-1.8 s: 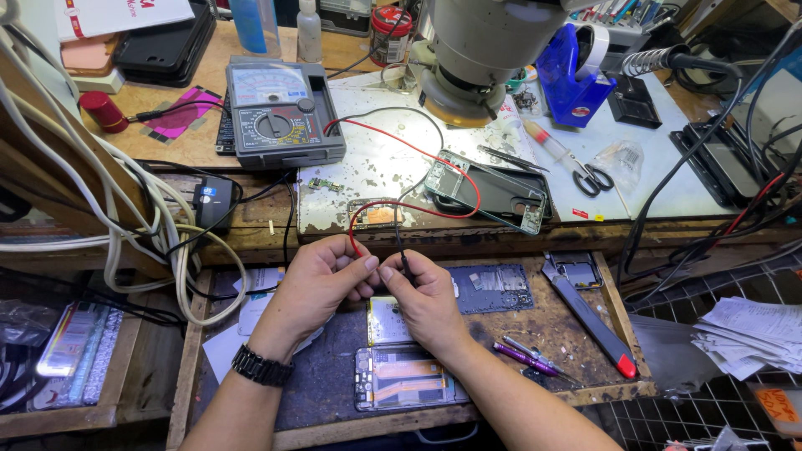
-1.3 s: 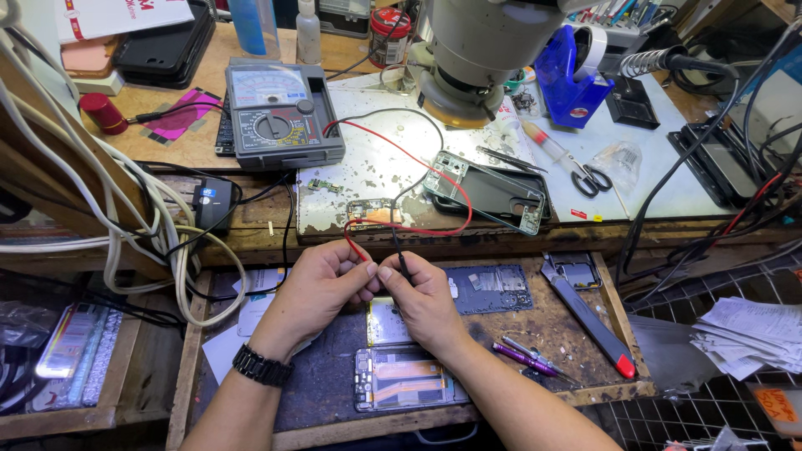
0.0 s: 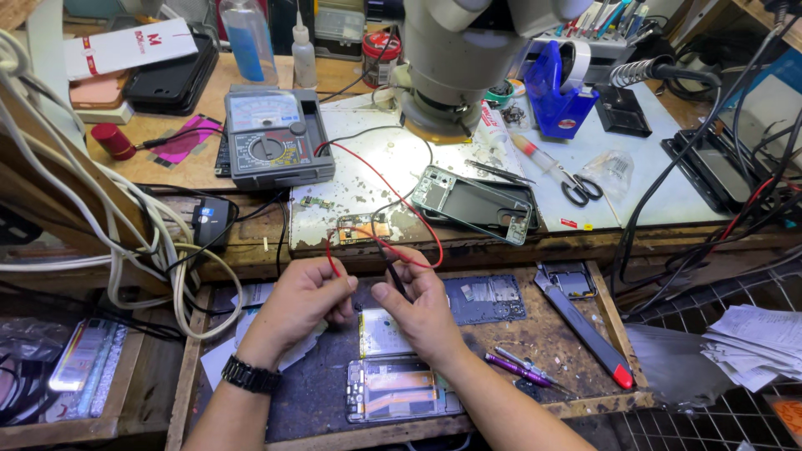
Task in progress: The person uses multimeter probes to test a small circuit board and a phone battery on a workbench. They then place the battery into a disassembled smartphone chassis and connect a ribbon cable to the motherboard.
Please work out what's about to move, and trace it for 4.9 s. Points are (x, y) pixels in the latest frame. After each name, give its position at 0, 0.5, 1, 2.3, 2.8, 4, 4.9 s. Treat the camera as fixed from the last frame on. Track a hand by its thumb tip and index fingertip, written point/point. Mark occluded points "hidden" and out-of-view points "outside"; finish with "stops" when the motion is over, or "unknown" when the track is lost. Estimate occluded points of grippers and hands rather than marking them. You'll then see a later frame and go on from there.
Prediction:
red multimeter probe: (335, 269) (325, 168) (285, 101) hidden hidden hidden hidden
black multimeter probe: (396, 279) (318, 167) (295, 105) hidden hidden hidden hidden
multimeter selector dial: (266, 149) (266, 149) (266, 149) (266, 149) (257, 142) (257, 139) (248, 140)
left hand: (353, 278)/(349, 292) (373, 287)/(365, 295) (352, 273)/(343, 283) (352, 274)/(341, 285) (354, 276)/(343, 286) (355, 276)/(343, 287) (349, 273)/(337, 280)
right hand: (379, 282)/(385, 249) (318, 180)/(327, 179) (289, 112)/(297, 104) (315, 90)/(320, 76) (238, 115)/(245, 114) (254, 142)/(239, 130) (257, 148)/(253, 137)

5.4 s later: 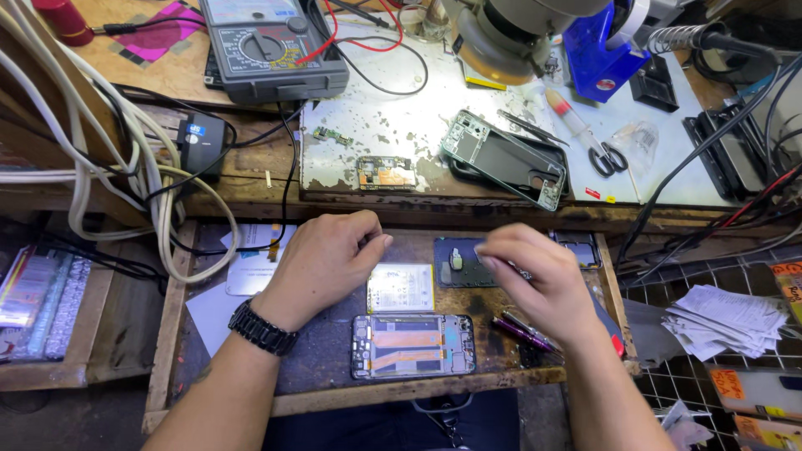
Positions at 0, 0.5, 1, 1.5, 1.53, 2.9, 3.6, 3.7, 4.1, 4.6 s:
phone battery with yellow edge: (401, 288) (401, 288) (401, 288) (395, 289) (394, 289) (397, 257) (393, 255) (396, 261) (404, 259) (407, 260)
left hand: (388, 239)/(369, 245) (398, 241)/(379, 246) (406, 259)/(393, 251) (392, 255)/(388, 250) (391, 253)/(386, 249) (397, 224)/(400, 237) (421, 247)/(413, 245) (422, 248)/(411, 247) (434, 249)/(420, 245) (432, 250)/(417, 246)
right hand: (485, 265)/(482, 252) (473, 346)/(476, 315) (462, 347)/(464, 312) (423, 313)/(412, 269) (421, 313)/(410, 270) (420, 245)/(415, 248) (432, 228)/(427, 230) (433, 229)/(429, 232) (441, 226)/(436, 229) (444, 227)/(436, 226)

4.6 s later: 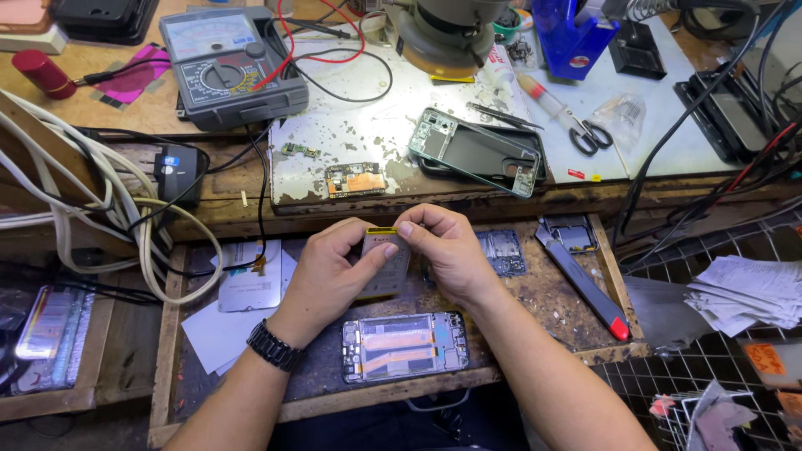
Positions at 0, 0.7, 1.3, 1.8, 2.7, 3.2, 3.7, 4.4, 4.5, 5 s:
phone battery with yellow edge: (382, 263) (381, 247) (380, 268) (375, 266) (382, 263) (385, 262) (387, 265) (437, 217) (444, 217) (469, 213)
black smartphone chassis with ribbon cables: (405, 347) (405, 347) (405, 347) (405, 347) (405, 347) (405, 347) (405, 347) (405, 347) (406, 343) (388, 325)
left hand: (391, 250)/(377, 248) (380, 247)/(370, 247) (373, 234)/(373, 245) (366, 226)/(369, 241) (369, 236)/(379, 231) (373, 239)/(382, 233) (361, 228)/(379, 233) (403, 293)/(398, 264) (409, 330)/(409, 290) (365, 324)/(376, 301)
right hand: (405, 225)/(399, 226) (405, 222)/(400, 226) (394, 240)/(388, 233) (392, 243)/(389, 234) (404, 230)/(398, 226) (405, 230)/(401, 228) (403, 231)/(399, 229) (456, 194)/(453, 183) (461, 193)/(456, 183) (493, 192)/(481, 185)

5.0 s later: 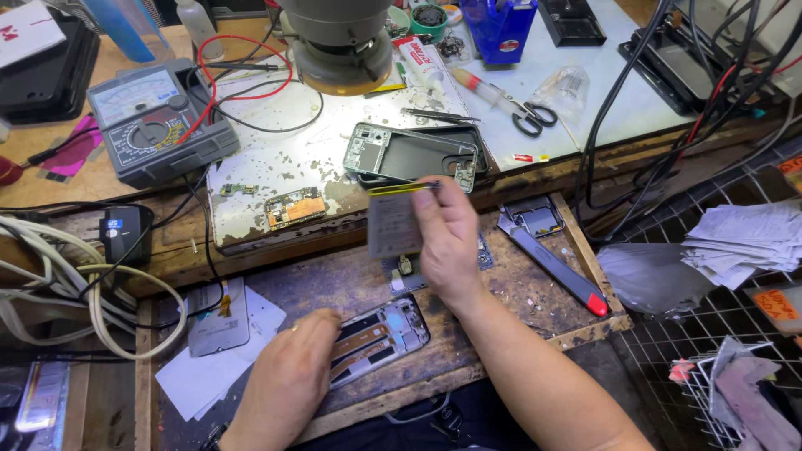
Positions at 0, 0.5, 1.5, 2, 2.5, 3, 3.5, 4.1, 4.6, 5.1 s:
phone battery with yellow edge: (399, 220) (381, 242) (336, 265) (332, 269) (332, 271) (329, 280) (285, 286) (232, 298) (304, 326) (352, 320)
black smartphone chassis with ribbon cables: (367, 341) (306, 257) (322, 251) (321, 257) (324, 259) (323, 267) (278, 273) (221, 282) (312, 310) (356, 306)
motherboard with copper shield: (294, 208) (294, 208) (294, 208) (294, 208) (294, 208) (294, 208) (294, 208) (294, 208) (281, 216) (387, 241)
left hand: (327, 348)/(333, 324) (288, 292)/(279, 265) (331, 273)/(305, 244) (316, 273)/(300, 246) (324, 264)/(307, 243) (321, 270)/(305, 243) (274, 273)/(253, 251) (198, 287)/(180, 266) (296, 301)/(301, 280) (346, 297)/(351, 281)
right hand: (420, 195)/(407, 190) (395, 230)/(393, 204) (347, 258)/(346, 212) (346, 253)/(339, 227) (347, 255)/(341, 239) (352, 267)/(340, 251) (493, 245)/(488, 234) (372, 239)/(365, 219) (304, 229)/(304, 212) (400, 264)/(405, 240)

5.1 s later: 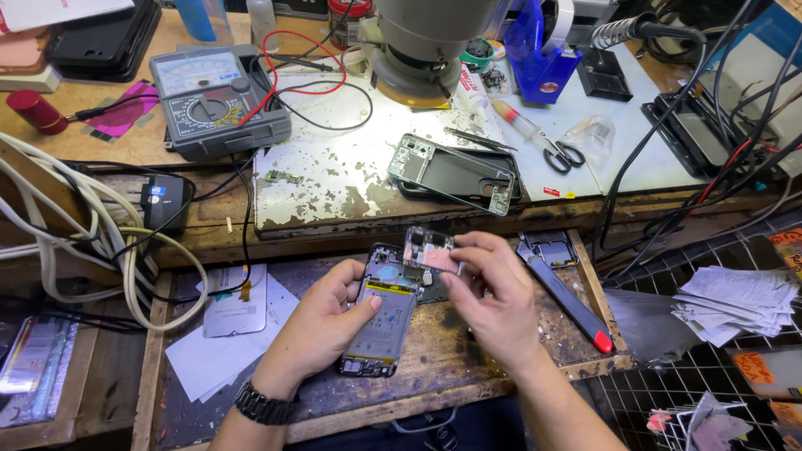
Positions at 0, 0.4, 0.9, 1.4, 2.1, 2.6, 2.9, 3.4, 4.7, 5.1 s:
motherboard with copper shield: (432, 252) (407, 271) (407, 270) (405, 274) (403, 269) (403, 270) (405, 269) (402, 270) (407, 277) (404, 279)
left hand: (380, 299)/(385, 285) (389, 304)/(394, 276) (388, 303)/(395, 275) (380, 285)/(390, 284) (376, 282)/(388, 285) (377, 282)/(389, 282) (376, 281)/(389, 285) (375, 279)/(388, 279) (389, 285)/(387, 276) (396, 294)/(391, 278)
right hand: (443, 275)/(451, 253) (420, 294)/(431, 270) (421, 294)/(428, 271) (416, 299)/(421, 273) (422, 290)/(428, 255) (422, 292)/(428, 261) (423, 288)/(428, 256) (419, 291)/(421, 258) (431, 284)/(433, 272) (430, 285)/(430, 275)

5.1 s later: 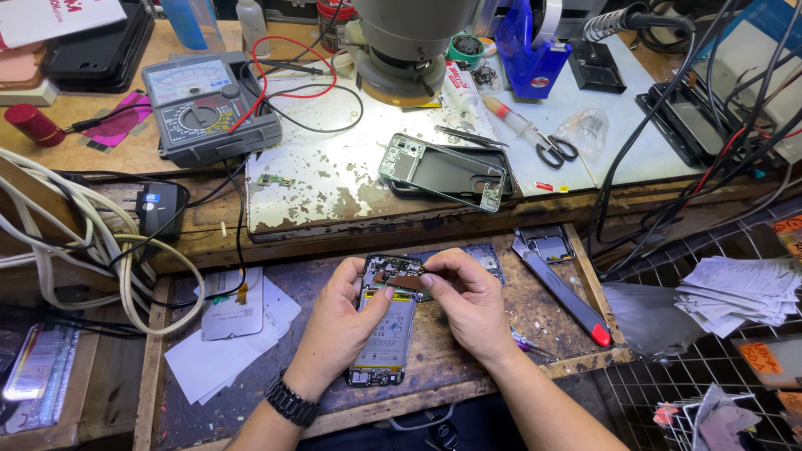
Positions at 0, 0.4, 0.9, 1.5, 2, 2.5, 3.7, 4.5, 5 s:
left hand: (391, 290)/(386, 275) (395, 294)/(395, 268) (391, 291)/(369, 264) (392, 289)/(385, 265) (387, 287)/(377, 251) (388, 286)/(375, 260) (387, 285)/(379, 262) (386, 285)/(379, 262) (376, 281)/(375, 261)
right hand: (425, 281)/(425, 271) (424, 281)/(419, 270) (425, 283)/(420, 273) (424, 282)/(420, 270) (416, 288)/(411, 263) (425, 273)/(415, 258) (420, 265)/(410, 254) (413, 273)/(411, 256) (408, 279)/(406, 253)

